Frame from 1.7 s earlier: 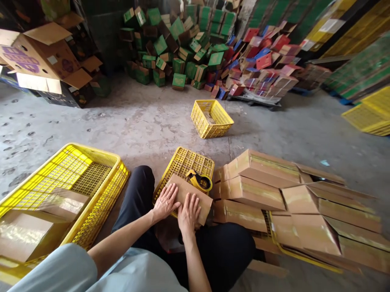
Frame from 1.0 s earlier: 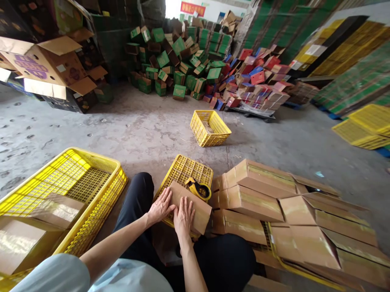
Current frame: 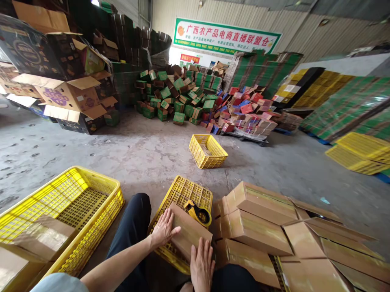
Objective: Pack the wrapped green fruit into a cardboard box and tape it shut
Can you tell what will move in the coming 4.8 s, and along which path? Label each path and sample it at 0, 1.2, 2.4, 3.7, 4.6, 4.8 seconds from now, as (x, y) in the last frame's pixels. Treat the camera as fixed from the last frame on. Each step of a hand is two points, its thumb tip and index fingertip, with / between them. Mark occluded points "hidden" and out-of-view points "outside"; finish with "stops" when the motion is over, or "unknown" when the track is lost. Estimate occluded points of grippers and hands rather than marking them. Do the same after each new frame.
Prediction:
left hand: (180, 228)/(174, 214) (180, 253)/(180, 231) (163, 221)/(167, 215) (180, 236)/(183, 223) (181, 237)/(184, 224) (177, 228)/(178, 216)
right hand: (193, 247)/(200, 238) (173, 250)/(177, 238) (155, 234)/(162, 217) (181, 241)/(186, 230) (180, 238)/(186, 226) (191, 246)/(199, 236)

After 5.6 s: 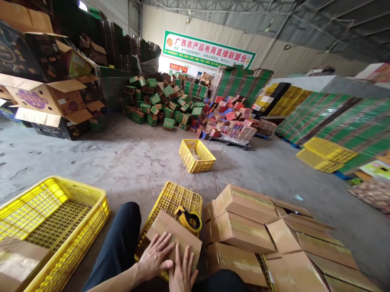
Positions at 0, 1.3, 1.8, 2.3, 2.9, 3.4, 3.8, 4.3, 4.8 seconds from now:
small taped brown cardboard box: (174, 241) (172, 240) (179, 241) (165, 236) (180, 235) (177, 244) (177, 246) (174, 243) (174, 243)
left hand: (171, 266)/(176, 244) (157, 231)/(159, 222) (160, 227)/(163, 224) (153, 225)/(155, 213) (173, 251)/(177, 221) (172, 258)/(178, 237) (169, 256)/(176, 238) (169, 264)/(177, 239) (168, 269)/(174, 239)
right hand: (174, 262)/(176, 246) (185, 264)/(191, 255) (173, 254)/(186, 235) (172, 248)/(180, 236) (175, 250)/(191, 231) (170, 261)/(180, 241) (174, 269)/(182, 250) (170, 269)/(177, 246) (168, 266)/(178, 243)

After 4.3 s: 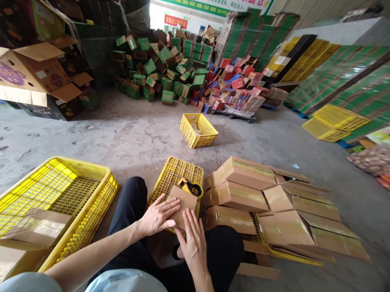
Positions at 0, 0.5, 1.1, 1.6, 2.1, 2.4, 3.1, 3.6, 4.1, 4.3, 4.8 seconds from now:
left hand: (176, 225)/(183, 206) (176, 229)/(180, 205) (173, 226)/(178, 212) (169, 221)/(176, 210) (169, 221)/(176, 209) (179, 220)/(183, 204) (173, 219)/(179, 206) (183, 222)/(186, 207) (186, 247)/(189, 223) (183, 235)/(187, 222) (189, 247)/(189, 218)
right hand: (177, 228)/(183, 211) (176, 226)/(184, 209) (180, 225)/(177, 211) (171, 206)/(167, 192) (174, 225)/(177, 206) (178, 226)/(175, 211) (189, 212)/(202, 198) (197, 200)/(194, 199) stops

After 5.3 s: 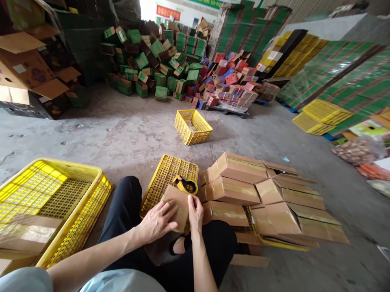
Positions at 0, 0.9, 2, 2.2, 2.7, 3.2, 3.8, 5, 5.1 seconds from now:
left hand: (177, 223)/(179, 206) (169, 220)/(173, 205) (184, 238)/(185, 208) (185, 239)/(186, 209) (174, 229)/(176, 202) (169, 222)/(168, 197) (167, 225)/(168, 199) (152, 199)/(156, 189) (155, 202)/(157, 192)

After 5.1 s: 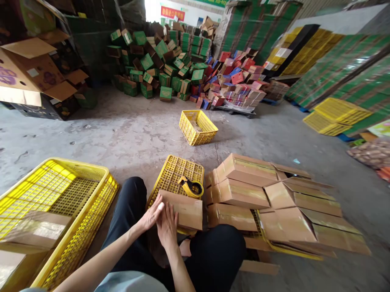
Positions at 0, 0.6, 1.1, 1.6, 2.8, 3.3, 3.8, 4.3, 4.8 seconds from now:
left hand: (160, 204)/(162, 194) (170, 225)/(166, 204) (173, 232)/(175, 212) (167, 224)/(166, 204) (173, 214)/(173, 199) (168, 210)/(165, 195) (167, 211)/(165, 195) (179, 222)/(181, 207) (170, 213)/(171, 199)
right hand: (159, 216)/(161, 204) (185, 224)/(194, 215) (182, 228)/(188, 216) (167, 220)/(171, 208) (189, 218)/(199, 208) (175, 211)/(180, 201) (186, 215)/(191, 206) (184, 215)/(188, 205) (194, 218)/(198, 208)

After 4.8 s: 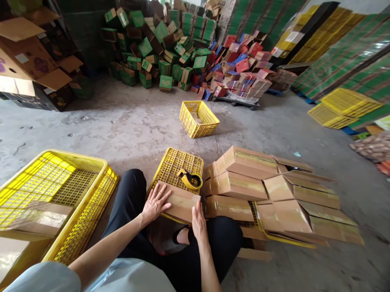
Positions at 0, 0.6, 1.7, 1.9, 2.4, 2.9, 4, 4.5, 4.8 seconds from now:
left hand: (169, 204)/(171, 191) (175, 211)/(176, 197) (172, 222)/(172, 203) (171, 220)/(175, 206) (165, 226)/(174, 214) (165, 211)/(165, 196) (164, 218)/(166, 202) (181, 223)/(187, 213) (172, 209)/(178, 200)
right hand: (193, 209)/(198, 200) (169, 219)/(174, 208) (176, 219)/(180, 206) (176, 219)/(176, 204) (170, 211)/(168, 200) (180, 206)/(182, 195) (187, 209)/(192, 199) (188, 220)/(196, 208) (188, 223)/(197, 210)

